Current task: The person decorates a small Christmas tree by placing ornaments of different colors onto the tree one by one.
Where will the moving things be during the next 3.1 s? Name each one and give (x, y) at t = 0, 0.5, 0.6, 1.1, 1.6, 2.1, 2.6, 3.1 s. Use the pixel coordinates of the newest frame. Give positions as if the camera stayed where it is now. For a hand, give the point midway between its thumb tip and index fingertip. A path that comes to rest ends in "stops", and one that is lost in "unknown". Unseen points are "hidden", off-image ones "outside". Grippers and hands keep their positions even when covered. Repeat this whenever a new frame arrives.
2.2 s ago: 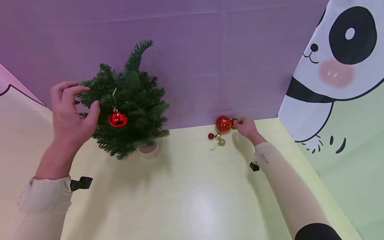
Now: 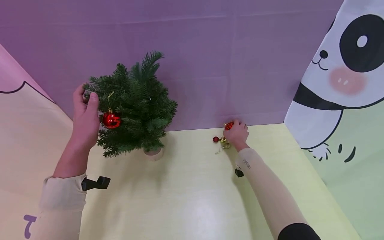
large red ornament with gold swirls: (230, 127) (232, 128) (232, 128) (233, 128) (233, 126) (233, 126) (228, 129) (218, 132)
right hand: (224, 125) (226, 127) (226, 127) (227, 127) (227, 126) (227, 127) (222, 130) (212, 133)

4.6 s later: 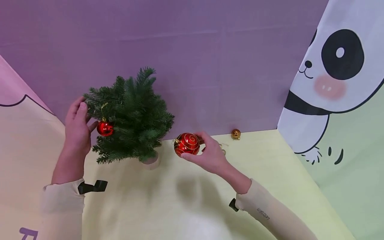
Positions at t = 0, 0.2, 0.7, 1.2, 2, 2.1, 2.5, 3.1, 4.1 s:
large red ornament with gold swirls: (187, 145) (184, 144) (178, 146) (179, 144) (170, 143) (170, 143) (169, 144) (169, 151) (169, 159)
left hand: (81, 99) (79, 101) (86, 106) (86, 105) (108, 133) (114, 136) (138, 148) (145, 150) (148, 156)
right hand: (182, 145) (178, 145) (173, 145) (174, 144) (165, 143) (165, 143) (164, 144) (164, 149) (165, 158)

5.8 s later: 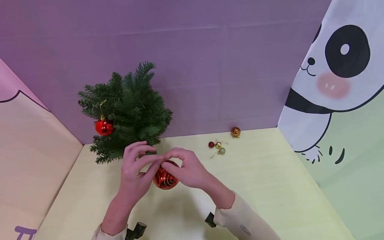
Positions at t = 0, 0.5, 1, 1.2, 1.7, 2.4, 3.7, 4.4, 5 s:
large red ornament with gold swirls: (166, 175) (164, 173) (167, 173) (167, 174) (168, 172) (167, 158) (168, 149) (168, 149) (169, 146)
left hand: (158, 160) (156, 159) (157, 161) (158, 160) (159, 158) (155, 140) (150, 132) (148, 136) (146, 134)
right hand: (157, 162) (160, 158) (159, 158) (158, 157) (162, 155) (159, 140) (153, 129) stops

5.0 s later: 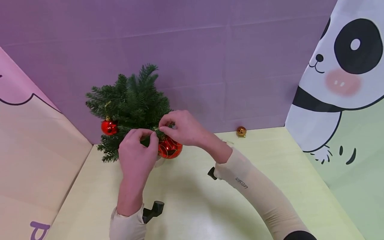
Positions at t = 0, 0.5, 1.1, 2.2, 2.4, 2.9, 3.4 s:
left hand: (150, 134) (151, 135) (153, 138) (136, 133) (133, 132) (124, 136) (117, 138)
right hand: (156, 130) (157, 130) (157, 134) (174, 137) (189, 143) (213, 151) (221, 148)

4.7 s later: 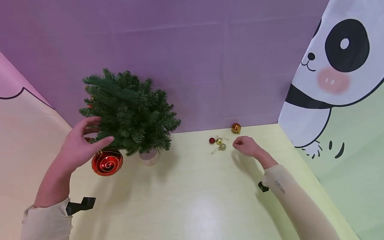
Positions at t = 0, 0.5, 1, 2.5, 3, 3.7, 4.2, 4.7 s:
shiny copper-gold ornament: (236, 128) (236, 128) (234, 124) (237, 131) (238, 134) (237, 136) (239, 134) (237, 131)
left hand: (103, 127) (99, 130) (103, 140) (88, 96) (93, 97) (92, 99) (90, 96) (95, 99)
right hand: (227, 145) (225, 144) (225, 126) (228, 129) (229, 132) (230, 136) (231, 136) (230, 133)

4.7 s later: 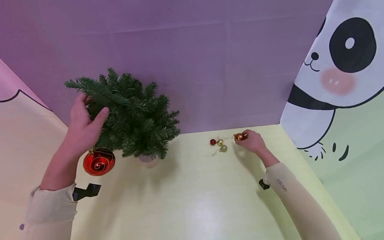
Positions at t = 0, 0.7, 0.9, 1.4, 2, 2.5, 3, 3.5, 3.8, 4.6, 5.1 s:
shiny copper-gold ornament: (240, 137) (234, 137) (231, 137) (227, 136) (220, 135) (212, 131) (205, 133) (199, 132) (196, 131) (187, 132) (182, 133)
left hand: (94, 99) (97, 101) (96, 101) (94, 102) (95, 102) (94, 102) (95, 101) (92, 104) (90, 105) (88, 115) (94, 128)
right hand: (233, 138) (227, 139) (224, 138) (220, 139) (213, 137) (205, 133) (199, 135) (192, 135) (190, 133) (182, 135) (176, 136)

